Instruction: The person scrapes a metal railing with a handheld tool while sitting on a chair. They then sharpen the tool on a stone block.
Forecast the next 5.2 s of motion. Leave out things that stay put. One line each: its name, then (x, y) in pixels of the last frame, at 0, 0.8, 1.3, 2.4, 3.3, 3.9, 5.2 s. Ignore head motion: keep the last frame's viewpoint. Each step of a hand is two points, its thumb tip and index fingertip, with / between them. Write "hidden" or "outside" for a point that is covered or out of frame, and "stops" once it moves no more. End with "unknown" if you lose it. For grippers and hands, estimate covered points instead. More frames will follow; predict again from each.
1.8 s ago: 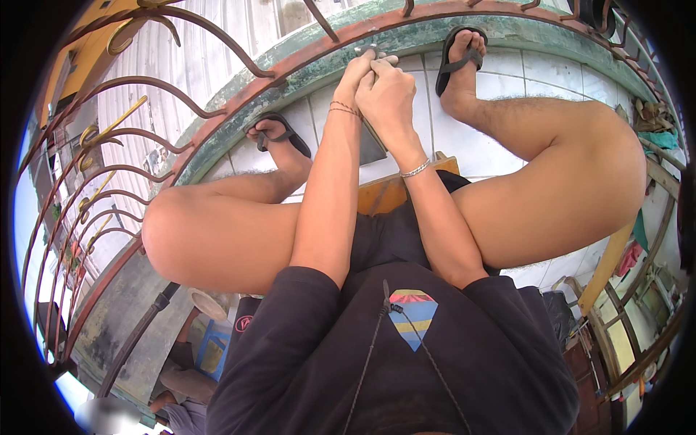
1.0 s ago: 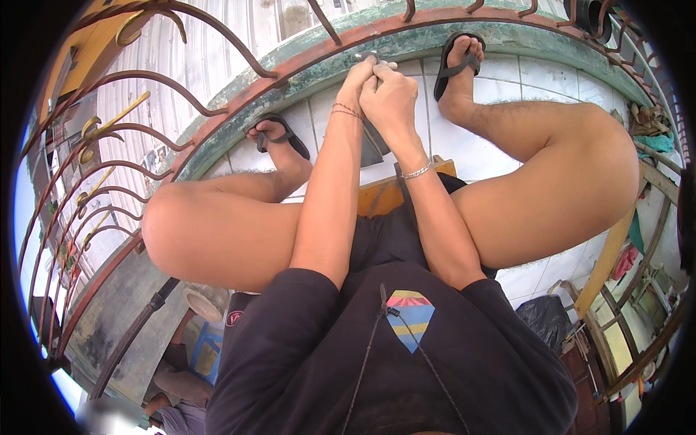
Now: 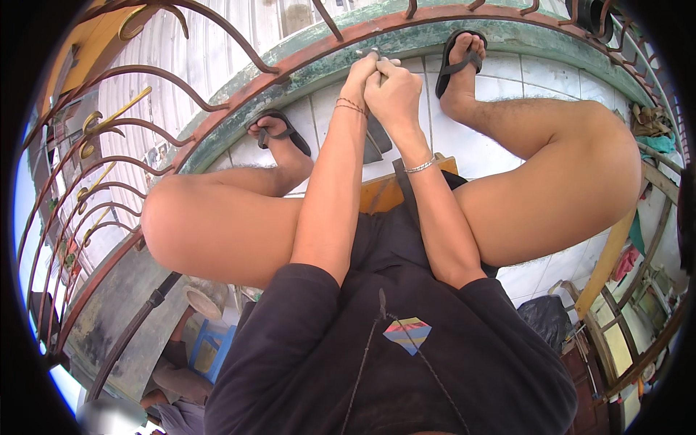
metal scraper with wooden handle: (382, 74) (380, 73) (378, 73) (379, 78) (376, 70) (381, 66) (408, 73)
left hand: (379, 52)/(391, 60) (368, 42)/(382, 55) (365, 45)/(379, 57) (371, 49)/(385, 60) (368, 45)/(383, 59) (370, 41)/(386, 53) (377, 63)/(370, 46)
right hand: (376, 72)/(372, 71) (372, 68)/(370, 63) (372, 70)/(370, 64) (374, 75)/(371, 76) (370, 72)/(369, 73) (375, 66)/(374, 68) (402, 69)/(408, 65)

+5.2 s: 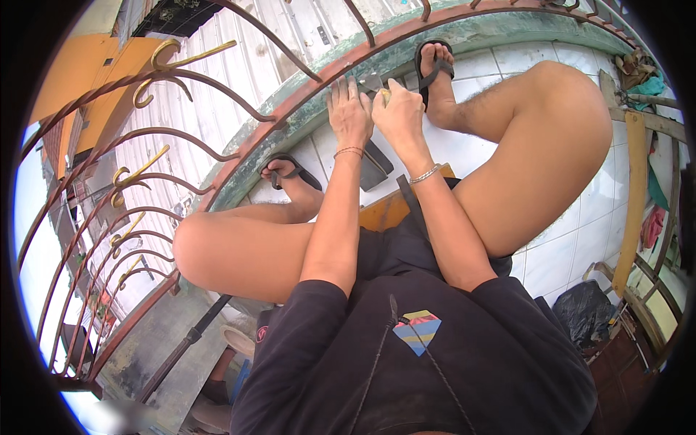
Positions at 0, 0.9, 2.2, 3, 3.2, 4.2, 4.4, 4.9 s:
metal scraper with wooden handle: (386, 96) (373, 100) (386, 93) (380, 90) (379, 90) (405, 113) (395, 109) (398, 89)
left hand: (361, 93)/(352, 79) (330, 96)/(323, 93) (373, 79)/(382, 81) (371, 79)/(379, 80) (367, 76)/(377, 79) (394, 93)/(399, 100) (381, 91)/(391, 93) (385, 80)/(405, 77)
right hand: (379, 93)/(385, 88) (375, 111)/(372, 96) (373, 106)/(378, 99) (370, 97)/(376, 94) (363, 95)/(369, 94) (389, 122)/(398, 93) (386, 114)/(383, 89) (393, 90)/(386, 73)

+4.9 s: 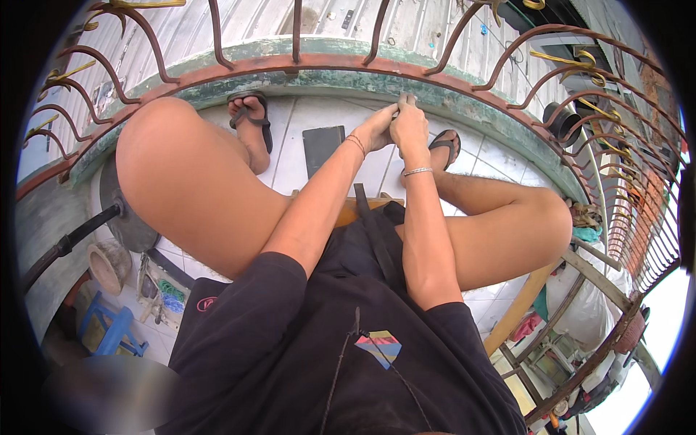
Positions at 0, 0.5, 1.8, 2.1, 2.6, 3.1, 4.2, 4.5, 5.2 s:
metal scraper with wooden handle: (403, 115) (403, 101) (388, 107) (388, 101) (387, 99) (387, 102) (391, 115) (388, 111) (427, 142)
flat dark gray sharpening stone: (324, 150) (324, 150) (324, 150) (324, 150) (324, 150) (324, 150) (324, 150) (324, 150) (313, 160)
left hand: (401, 101)/(415, 111) (401, 84)/(419, 93) (384, 87)/(397, 97) (383, 85)/(395, 94) (384, 81)/(395, 89) (382, 84)/(393, 93) (388, 89)/(396, 96) (383, 93)/(391, 100) (308, 115)/(300, 111)
right hand: (401, 113)/(404, 96) (403, 99)/(404, 90) (384, 105)/(384, 109) (382, 102)/(382, 104) (381, 100)/(382, 97) (380, 103)/(380, 104) (384, 107)/(385, 106) (382, 112)/(381, 110) (418, 125)/(417, 101)

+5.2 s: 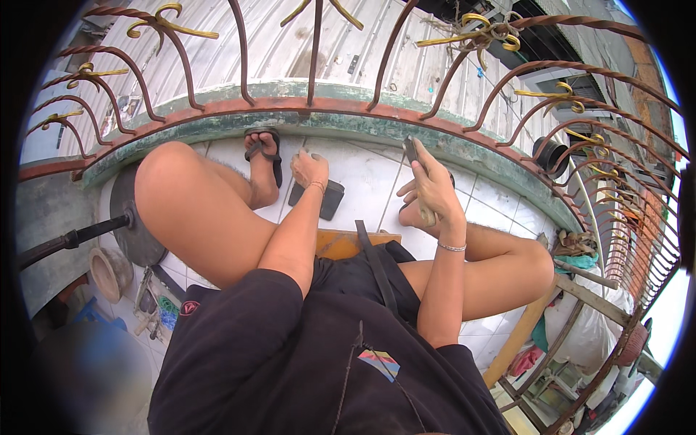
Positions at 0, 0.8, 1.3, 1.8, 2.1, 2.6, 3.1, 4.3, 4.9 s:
metal scraper with wooden handle: (420, 179) (426, 196) (426, 200) (439, 201) (438, 202) (440, 202) (485, 201) (495, 149) (502, 146)
flat dark gray sharpening stone: (318, 197) (312, 199) (315, 195) (320, 196) (320, 197) (320, 195) (376, 183) (461, 153) (460, 154)
left hand: (314, 155)/(307, 152) (311, 212)/(306, 202) (311, 204)/(309, 196) (315, 203)/(313, 201) (316, 204)/(314, 201) (318, 204)/(316, 195) (374, 180)/(375, 174) (444, 136)/(444, 141) (445, 136)/(446, 139)
right hand: (412, 164)/(411, 143) (426, 183)/(426, 134) (424, 178)/(420, 137) (451, 186)/(446, 137) (443, 196)/(445, 141) (434, 201)/(440, 147) (464, 182)/(480, 145) (463, 140)/(477, 146) (463, 140)/(477, 144)

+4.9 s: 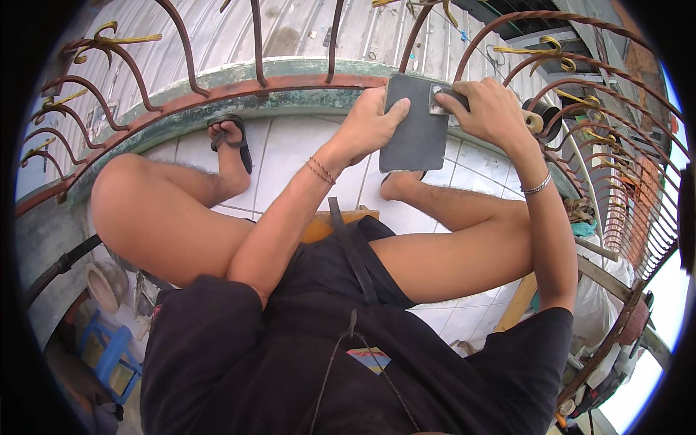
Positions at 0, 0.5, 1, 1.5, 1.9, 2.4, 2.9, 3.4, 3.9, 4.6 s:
metal scraper with wooden handle: (481, 110) (478, 113) (466, 113) (458, 101) (451, 93) (461, 93) (470, 90) (456, 91) (460, 88) (464, 86)
flat dark gray sharpening stone: (415, 124) (411, 122) (414, 120) (410, 109) (409, 105) (410, 111) (408, 102) (404, 102) (405, 100) (404, 96)
left hand: (411, 103)/(415, 106) (406, 100)/(412, 105) (406, 100)/(411, 106) (397, 96)/(403, 96) (394, 94)/(400, 92) (396, 97)/(403, 96) (396, 87)/(403, 89) (392, 86)/(399, 84) (388, 80)/(399, 87) (386, 78)/(401, 86)
right hand: (434, 106)/(452, 109) (434, 109)/(453, 111) (427, 111)/(444, 108) (418, 105)/(443, 76) (408, 107)/(433, 74) (414, 108)/(437, 77) (425, 97)/(450, 68) (418, 101)/(442, 69) (416, 102)/(437, 68) (413, 104)/(429, 63)

